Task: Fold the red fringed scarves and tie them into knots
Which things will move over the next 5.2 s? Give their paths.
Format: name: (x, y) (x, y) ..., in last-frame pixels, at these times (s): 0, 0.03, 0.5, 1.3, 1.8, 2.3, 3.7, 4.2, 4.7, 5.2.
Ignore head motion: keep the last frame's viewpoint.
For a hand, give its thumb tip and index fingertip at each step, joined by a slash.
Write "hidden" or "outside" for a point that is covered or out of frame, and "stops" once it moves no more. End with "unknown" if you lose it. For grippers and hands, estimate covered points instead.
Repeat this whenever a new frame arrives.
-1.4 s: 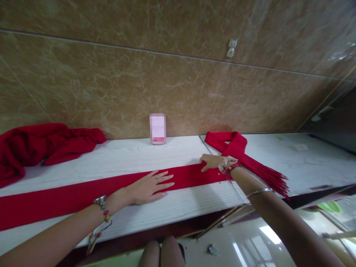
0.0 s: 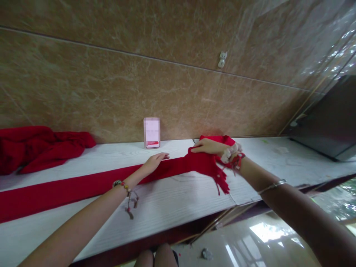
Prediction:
long red fringed scarf: (93, 187) (93, 186) (82, 188) (152, 169) (165, 119) (111, 189) (65, 209) (80, 205) stops
left hand: (166, 154)/(170, 157) (163, 151)/(168, 155) (162, 179)/(163, 170) (65, 120)/(72, 123) (73, 105)/(80, 110) unknown

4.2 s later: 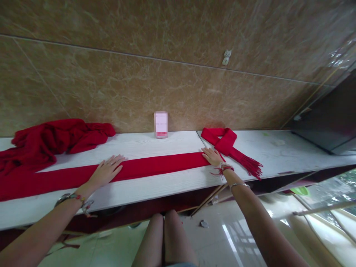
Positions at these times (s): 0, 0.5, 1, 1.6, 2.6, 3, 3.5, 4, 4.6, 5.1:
long red fringed scarf: (125, 169) (125, 169) (125, 169) (125, 169) (131, 165) (128, 167) stops
left hand: (121, 167)/(126, 159) (119, 167)/(122, 159) (128, 177)/(133, 169) (138, 173)/(140, 169) (150, 172)/(154, 171) (149, 167)/(152, 168) (148, 173)/(152, 173) (154, 180)/(158, 173) (160, 170)/(166, 164) (162, 174)/(169, 168)
right hand: (203, 155)/(201, 150) (201, 156)/(201, 151) (174, 168)/(172, 166) (176, 169)/(174, 167) (176, 168)/(173, 165) (177, 166)/(173, 165) (179, 167)/(177, 167) (177, 170)/(172, 164) (172, 163)/(170, 155) (209, 161)/(207, 159)

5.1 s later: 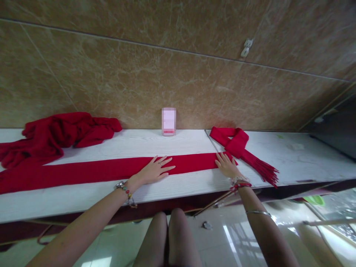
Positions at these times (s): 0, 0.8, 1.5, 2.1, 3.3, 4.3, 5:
left hand: (168, 174)/(175, 168) (167, 174)/(173, 168) (109, 178)/(117, 167) (82, 177)/(110, 168) (103, 181)/(121, 171) (133, 172)/(140, 163) (131, 173)/(138, 164)
right hand: (218, 163)/(215, 160) (212, 159)/(210, 153) (148, 173)/(145, 167) (147, 169)/(139, 167) (140, 179)/(134, 172) (183, 165)/(180, 157) (162, 168)/(158, 159)

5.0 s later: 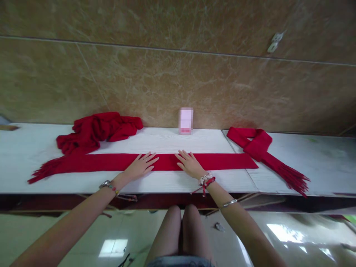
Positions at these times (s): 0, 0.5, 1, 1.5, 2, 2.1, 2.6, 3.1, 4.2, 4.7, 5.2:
long red fringed scarf: (160, 162) (160, 162) (160, 162) (160, 162) (160, 162) (160, 162) (160, 162) (160, 162) (157, 158) (155, 153) (155, 154)
left hand: (152, 166)/(158, 160) (109, 171)/(115, 162) (75, 166)/(81, 158) (124, 166)/(128, 157) (76, 164)/(79, 158) (66, 165)/(65, 160) (59, 174)/(71, 167) (98, 163)/(103, 156) unknown
right hand: (179, 164)/(176, 156) (158, 164)/(156, 155) (152, 168)/(148, 161) (152, 168)/(149, 161) (152, 168)/(148, 161) (152, 168)/(149, 161) (131, 175)/(126, 168) (154, 161)/(151, 156) (231, 145)/(233, 143) (204, 154)/(204, 153) (195, 158)/(189, 156)

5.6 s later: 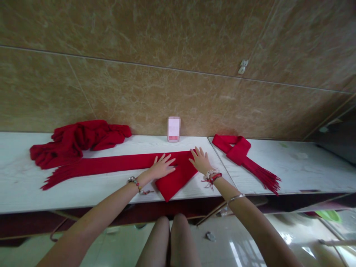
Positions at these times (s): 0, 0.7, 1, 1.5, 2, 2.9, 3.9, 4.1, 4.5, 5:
long red fringed scarf: (145, 161) (145, 161) (145, 161) (145, 161) (145, 161) (145, 161) (145, 161) (145, 161) (145, 161) (153, 154)
left hand: (174, 168)/(174, 159) (187, 167)/(186, 156) (167, 162)/(167, 154) (124, 160)/(127, 154) (138, 160)/(140, 153) (128, 157)/(128, 151) (129, 157)/(127, 150) (136, 158)/(139, 151) (135, 158)/(139, 152) (176, 158)/(177, 156)
right hand: (190, 159)/(190, 150) (198, 153)/(196, 147) (189, 156)/(187, 151) (191, 157)/(188, 152) (151, 160)/(150, 153) (149, 162)/(146, 158) (152, 152)/(154, 146) (165, 152)/(167, 146) (179, 146)/(178, 140) (185, 156)/(183, 157)

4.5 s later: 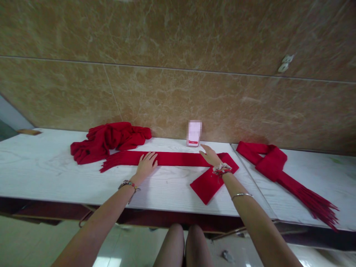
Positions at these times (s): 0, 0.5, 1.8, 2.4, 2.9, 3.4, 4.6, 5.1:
left hand: (155, 161)/(158, 155) (196, 165)/(197, 163) (195, 163)/(197, 163) (196, 169)/(199, 170) (199, 173)/(202, 167) (199, 173)/(203, 169) (130, 156)/(131, 152) (128, 158)/(132, 153)
right hand: (200, 152)/(198, 146) (206, 164)/(203, 164) (211, 164)/(207, 165) (212, 169)/(208, 171) (209, 167)/(204, 164) (210, 166)/(206, 161) (172, 164)/(169, 158) (172, 164)/(170, 158)

